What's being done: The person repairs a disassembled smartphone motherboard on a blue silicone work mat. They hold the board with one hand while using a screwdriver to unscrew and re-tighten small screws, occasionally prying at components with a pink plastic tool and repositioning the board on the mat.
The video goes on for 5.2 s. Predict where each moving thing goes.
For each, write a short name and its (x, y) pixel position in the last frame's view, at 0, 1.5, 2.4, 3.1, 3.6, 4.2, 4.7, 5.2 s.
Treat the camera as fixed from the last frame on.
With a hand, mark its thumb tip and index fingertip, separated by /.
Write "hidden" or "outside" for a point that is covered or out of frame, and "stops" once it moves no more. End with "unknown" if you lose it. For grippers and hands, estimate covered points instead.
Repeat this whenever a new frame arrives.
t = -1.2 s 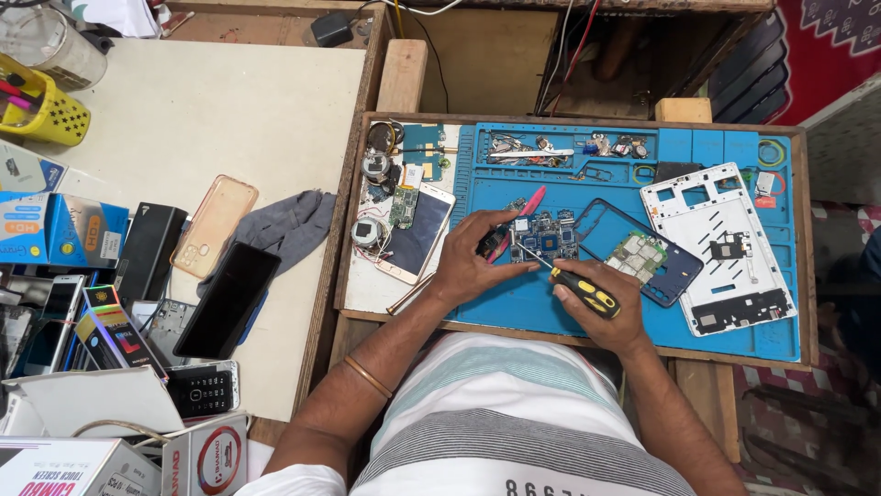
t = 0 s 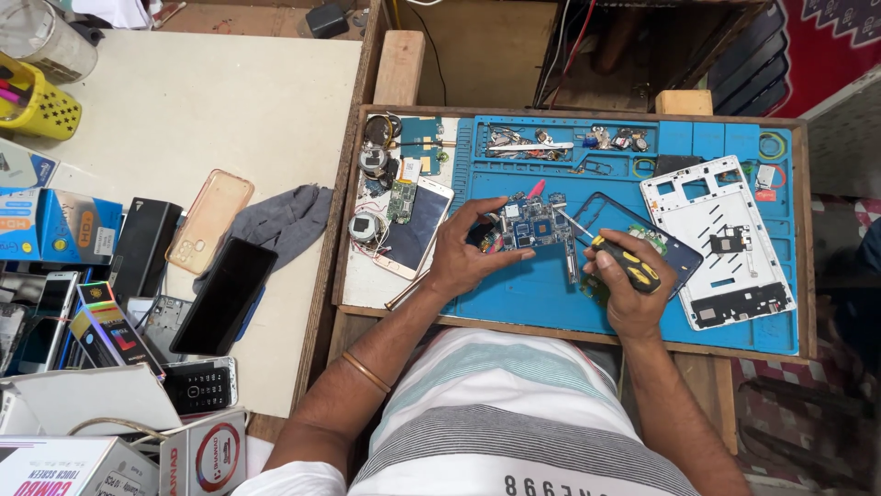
left hand: (524, 258)/(504, 201) (532, 270)/(516, 209) (533, 270)/(517, 210) (534, 278)/(521, 211) (535, 277)/(527, 213) (534, 276)/(523, 214) stops
right hand: (607, 253)/(608, 231) (581, 261)/(587, 240) stops

